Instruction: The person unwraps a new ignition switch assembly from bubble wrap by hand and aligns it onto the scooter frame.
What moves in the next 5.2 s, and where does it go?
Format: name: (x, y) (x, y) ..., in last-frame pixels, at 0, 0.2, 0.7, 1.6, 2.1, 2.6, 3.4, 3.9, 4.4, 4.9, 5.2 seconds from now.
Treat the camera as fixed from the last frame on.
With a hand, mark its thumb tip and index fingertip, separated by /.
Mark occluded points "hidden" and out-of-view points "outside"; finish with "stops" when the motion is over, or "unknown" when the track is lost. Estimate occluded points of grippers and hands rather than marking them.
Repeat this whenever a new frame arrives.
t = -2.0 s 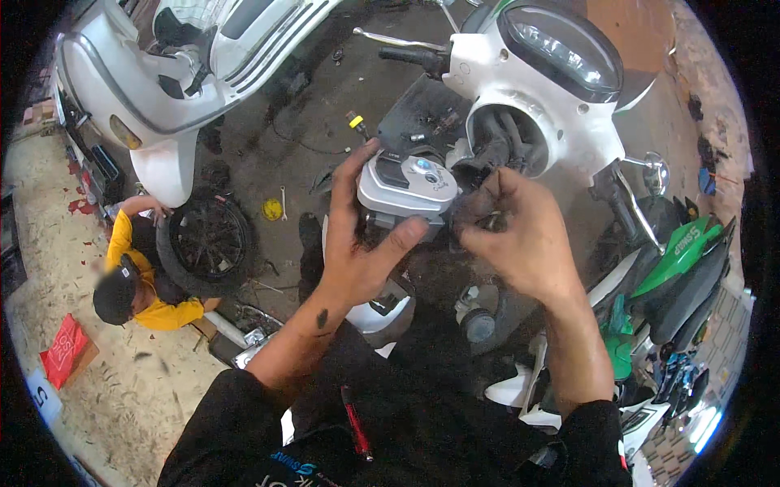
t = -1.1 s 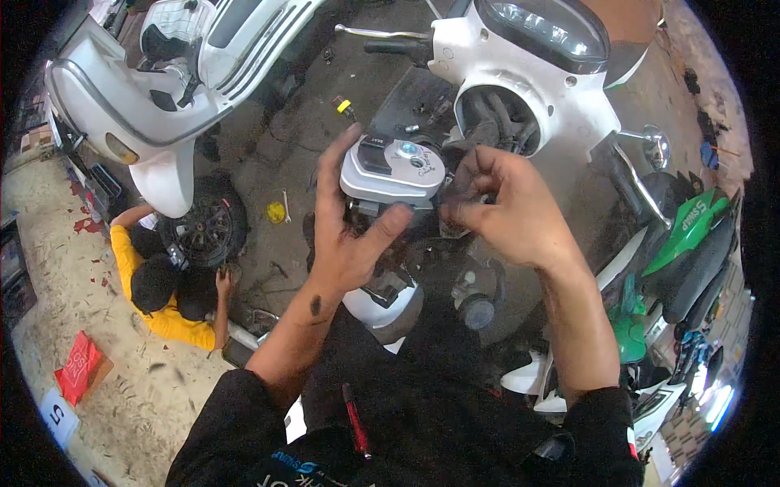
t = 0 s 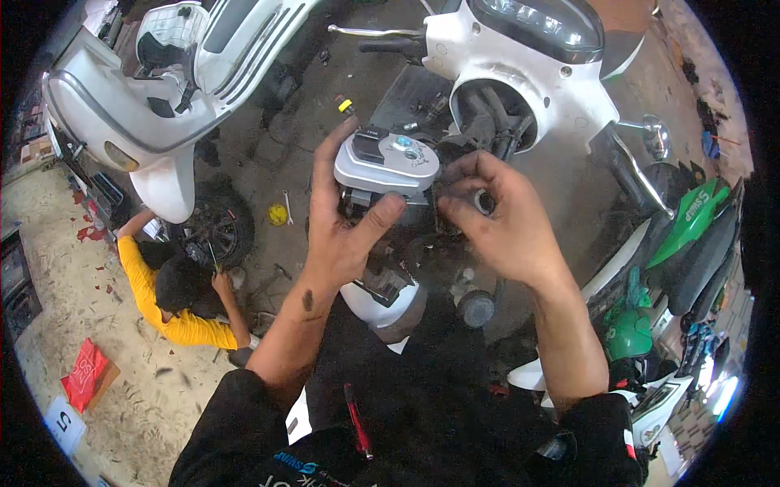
left hand: (407, 199)/(351, 121) (407, 196)/(353, 120) (413, 197)/(353, 120) (414, 212)/(355, 115) stops
right hand: (449, 202)/(454, 176) (450, 199)/(455, 167) (447, 208)/(457, 164) (448, 208)/(463, 162) (451, 208)/(458, 192) (451, 211)/(447, 194) (448, 213)/(443, 195) (445, 208)/(443, 195) (453, 205)/(451, 191) (443, 201)/(438, 183) (447, 204)/(446, 193)

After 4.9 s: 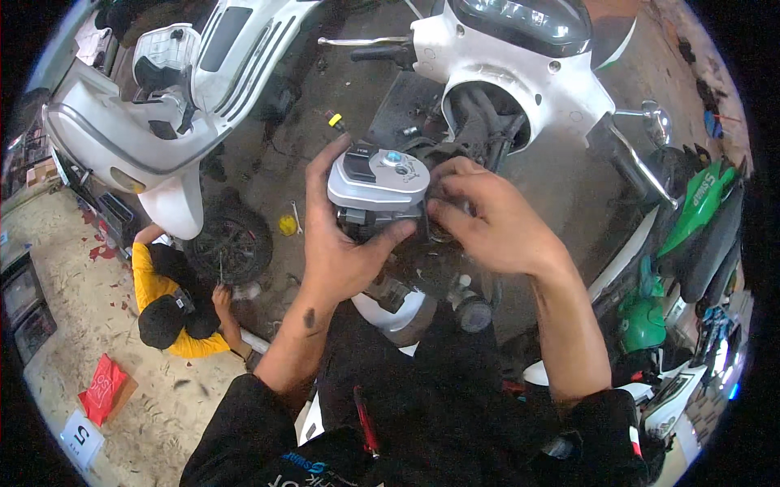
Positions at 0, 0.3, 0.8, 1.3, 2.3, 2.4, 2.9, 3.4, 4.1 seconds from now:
silver ignition switch assembly: (378, 190) (380, 192) (377, 192) (371, 195) (347, 204) (343, 208) (335, 219) (379, 201) (370, 199)
left hand: (412, 224)/(346, 138) (412, 222)/(348, 137) (410, 223)/(346, 141) (405, 226)/(341, 149) (402, 237)/(311, 162) (398, 240)/(303, 169) (392, 243)/(291, 180) (408, 232)/(339, 160) (405, 229)/(335, 153)
right hand: (438, 209)/(433, 191) (442, 212)/(441, 201) (442, 220)/(435, 202) (428, 216)/(430, 204) outside (644, 48)/(626, 37) (456, 189)/(453, 177) (448, 191)/(448, 171) (450, 201)/(446, 178)

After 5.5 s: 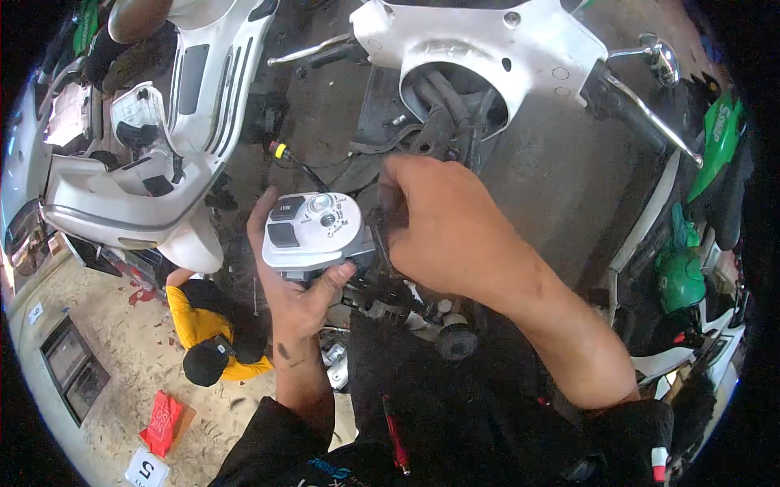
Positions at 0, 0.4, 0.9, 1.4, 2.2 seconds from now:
silver ignition switch assembly: (314, 236) (314, 232) (319, 229) (326, 225) (334, 225)
left hand: (361, 263)/(270, 188) (354, 258)/(291, 191) (358, 254)/(287, 184) (368, 252)/(294, 181) (368, 249)/(300, 183)
right hand: (407, 221)/(400, 192) (402, 215)/(402, 195) (412, 212)/(402, 172) (416, 207)/(416, 171) (413, 222)/(415, 172)

